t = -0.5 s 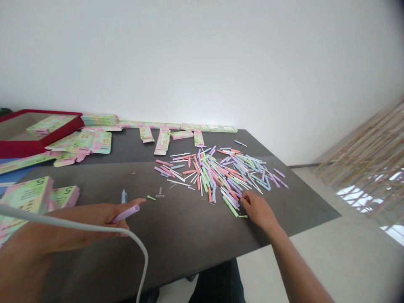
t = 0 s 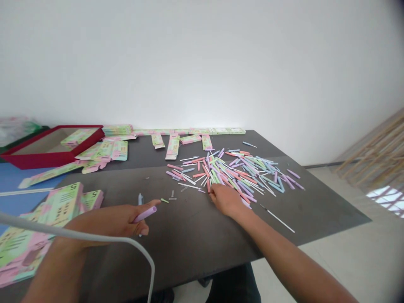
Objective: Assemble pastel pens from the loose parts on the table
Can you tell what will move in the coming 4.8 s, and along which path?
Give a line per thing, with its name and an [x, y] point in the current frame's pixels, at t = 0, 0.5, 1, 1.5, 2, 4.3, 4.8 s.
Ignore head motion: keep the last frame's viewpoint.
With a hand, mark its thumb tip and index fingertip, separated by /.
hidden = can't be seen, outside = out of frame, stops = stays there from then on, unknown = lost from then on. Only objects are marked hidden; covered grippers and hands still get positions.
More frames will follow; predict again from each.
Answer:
purple pen upper barrel: [145, 214] [149, 215] [150, 216] [152, 216] [154, 217] hidden hidden
white ink refill: [189, 186] [186, 186] [175, 186] [169, 208] [163, 207] hidden hidden
left hand: [146, 226]/[159, 203] [148, 230]/[160, 205] [146, 233]/[161, 208] [148, 237]/[162, 211] [148, 238]/[163, 214] unknown
right hand: [213, 194]/[213, 194] [196, 187]/[194, 186] [198, 188]/[195, 189] [198, 200]/[196, 202] [188, 200]/[186, 202] [233, 189]/[232, 190] [231, 194]/[232, 196]

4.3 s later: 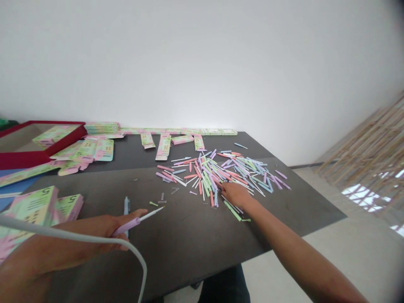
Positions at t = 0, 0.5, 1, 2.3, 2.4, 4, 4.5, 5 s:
purple tapered pen front barrel: hidden hidden hidden hidden hidden hidden [245, 198] [232, 187]
right hand: [224, 191]/[224, 192] [222, 196]/[223, 198] [213, 207]/[212, 206] [177, 207]/[176, 207] [177, 207]/[176, 207] [249, 196]/[249, 198] [242, 199]/[243, 200] [225, 193]/[226, 193]

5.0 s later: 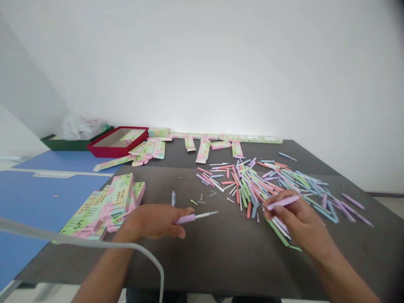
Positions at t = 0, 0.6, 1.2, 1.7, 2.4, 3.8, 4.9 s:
white ink refill: [205, 215] [207, 215] [198, 220] hidden hidden hidden hidden
purple tapered pen front barrel: [283, 202] [235, 207] [213, 216] [210, 218] [210, 218] [208, 221] hidden
left hand: [181, 235]/[190, 216] [180, 236]/[192, 218] [181, 240]/[190, 228] [183, 241]/[190, 227] [183, 243]/[193, 226] [181, 243]/[195, 225] [184, 237]/[188, 232]
right hand: [274, 207]/[275, 207] [230, 213]/[230, 208] [208, 220]/[210, 216] [204, 222]/[205, 219] [202, 229]/[202, 209] [212, 226]/[217, 226] [193, 230]/[186, 222]

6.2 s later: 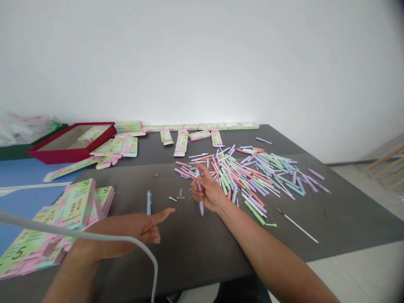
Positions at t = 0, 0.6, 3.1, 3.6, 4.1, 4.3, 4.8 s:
purple pen upper barrel: [198, 178] [200, 182] [133, 202] stops
purple tapered pen front barrel: [201, 204] [200, 206] [126, 225] stops
left hand: [160, 236]/[173, 209] [160, 238]/[171, 214] [134, 283]/[155, 254] [139, 279]/[159, 253] [137, 289]/[158, 260] [139, 291]/[160, 261] [142, 286]/[163, 259]

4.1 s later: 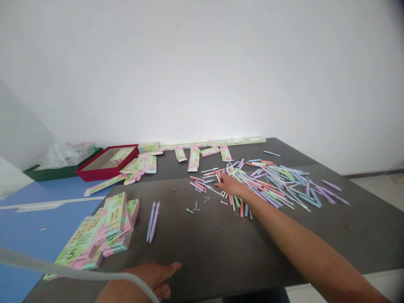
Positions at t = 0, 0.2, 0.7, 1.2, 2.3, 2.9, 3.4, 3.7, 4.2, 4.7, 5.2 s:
left hand: [164, 290]/[179, 267] [166, 292]/[181, 268] [169, 287]/[184, 266] [166, 288]/[186, 268] [173, 292]/[189, 275] [174, 294]/[190, 277] [175, 295]/[190, 277] [176, 297]/[189, 279] outside/[189, 281] outside/[190, 282] outside/[189, 284]
right hand: [220, 184]/[220, 184] [230, 180]/[227, 181] [209, 187]/[211, 186] [209, 188]/[210, 185] [213, 195]/[211, 194] [211, 197]/[209, 196] [211, 200]/[209, 199] [211, 201]/[208, 199] [210, 202]/[208, 200] stops

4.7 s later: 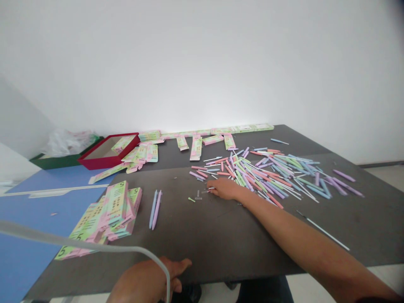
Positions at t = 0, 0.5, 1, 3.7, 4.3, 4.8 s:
small pastel pen clicker piece: [211, 189] [209, 190] [210, 185] hidden [208, 189] [206, 198]
left hand: [172, 289]/[191, 266] [174, 289]/[191, 268] [173, 293]/[192, 273] [173, 275]/[188, 253] [197, 216]/[198, 194] unknown
right hand: [212, 192]/[210, 190] [211, 194]/[208, 189] [207, 187]/[208, 187] [216, 184]/[214, 181] [201, 198]/[202, 200] [197, 204]/[197, 205]

